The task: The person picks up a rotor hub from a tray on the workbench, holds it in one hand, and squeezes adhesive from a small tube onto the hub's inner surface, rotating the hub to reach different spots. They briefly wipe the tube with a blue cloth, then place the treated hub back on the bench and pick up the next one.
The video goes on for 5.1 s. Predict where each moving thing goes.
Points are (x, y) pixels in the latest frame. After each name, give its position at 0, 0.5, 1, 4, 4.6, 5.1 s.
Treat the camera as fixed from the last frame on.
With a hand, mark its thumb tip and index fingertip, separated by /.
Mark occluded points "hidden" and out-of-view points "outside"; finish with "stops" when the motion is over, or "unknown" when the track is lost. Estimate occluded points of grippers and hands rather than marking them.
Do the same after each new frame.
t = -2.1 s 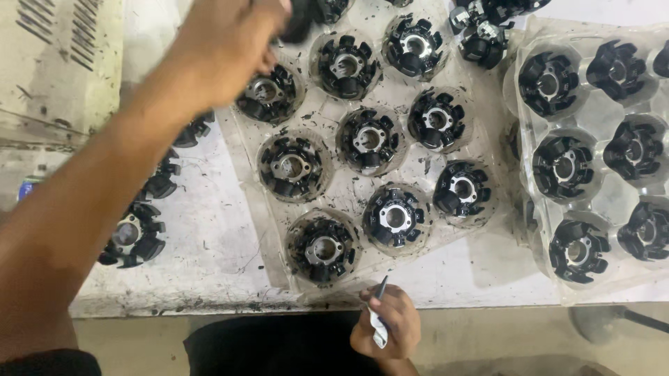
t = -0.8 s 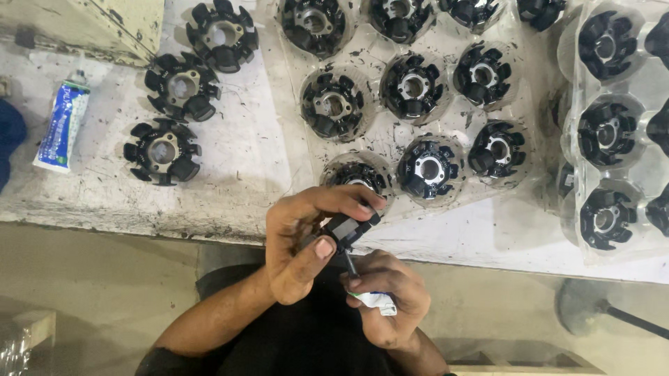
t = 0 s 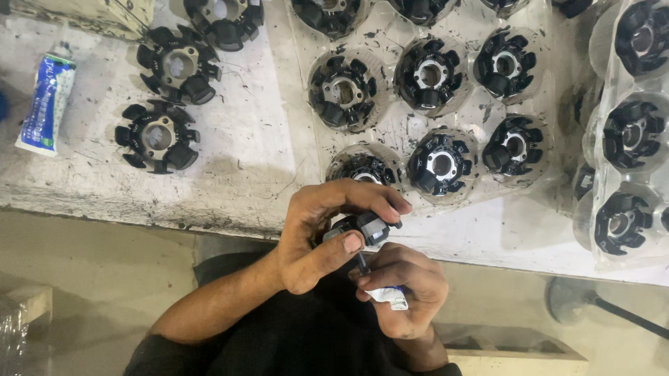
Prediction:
small crumpled adhesive tube with nozzle: (385, 296) (388, 296) (416, 300) (391, 271) (367, 294) (382, 326)
black rotor hub with metal center: hidden hidden hidden outside (318, 234) (340, 291)
left hand: (353, 240)/(383, 221) (347, 222)/(377, 206) (318, 192)/(361, 176) (402, 42)/outside (291, 233)/(327, 199) (344, 309)/(372, 275)
right hand: (373, 279)/(367, 281) (376, 283)/(369, 283) (396, 276)/(395, 282) (382, 258)/(391, 245) (357, 284)/(349, 271) (368, 310)/(361, 314)

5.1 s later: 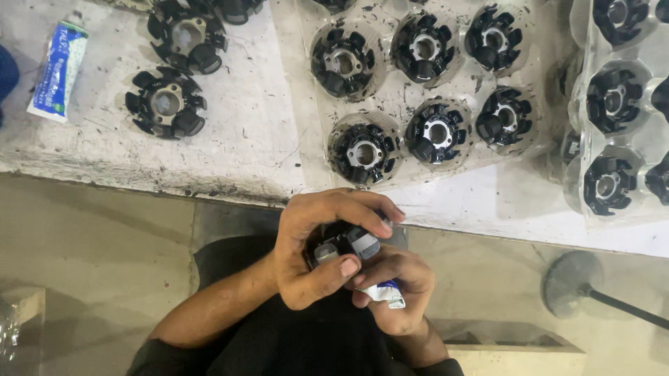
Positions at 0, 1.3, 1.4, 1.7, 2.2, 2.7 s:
small crumpled adhesive tube with nozzle: (384, 292) (393, 289) (401, 284) (399, 283) (399, 286) (405, 294)
black rotor hub with metal center: (344, 243) (338, 202) (340, 203) (345, 208) (349, 214) (350, 220)
left hand: (348, 259)/(374, 229) (302, 175)/(340, 155) (307, 174)/(347, 160) (316, 177)/(352, 170) (324, 184)/(360, 177) (326, 187)/(362, 180)
right hand: (369, 279)/(363, 281) (373, 272)/(374, 270) (384, 266)/(383, 266) (388, 268)/(379, 266) (383, 273)/(375, 271) (385, 277)/(379, 286)

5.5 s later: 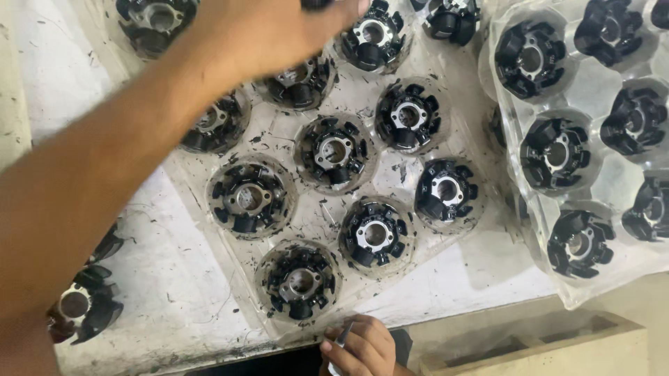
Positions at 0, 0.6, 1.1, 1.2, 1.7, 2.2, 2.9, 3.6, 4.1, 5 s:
small crumpled adhesive tube with nozzle: (336, 366) (384, 341) outside outside outside outside outside outside outside outside
black rotor hub with metal center: (317, 4) (307, 364) (273, 319) (266, 325) (267, 369) (272, 374) (279, 356) (285, 343) (290, 338) (276, 339)
left hand: (357, 38)/(312, 29) outside/(293, 306) (205, 293)/(283, 248) (197, 300)/(277, 249) outside/(287, 327) outside/(296, 346) (262, 371)/(300, 326) (239, 326)/(285, 289) (247, 310)/(294, 294) (224, 304)/(287, 292)
right hand: (322, 338)/(328, 341) (375, 337)/(373, 322) outside outside/(343, 358) outside outside outside outside outside outside

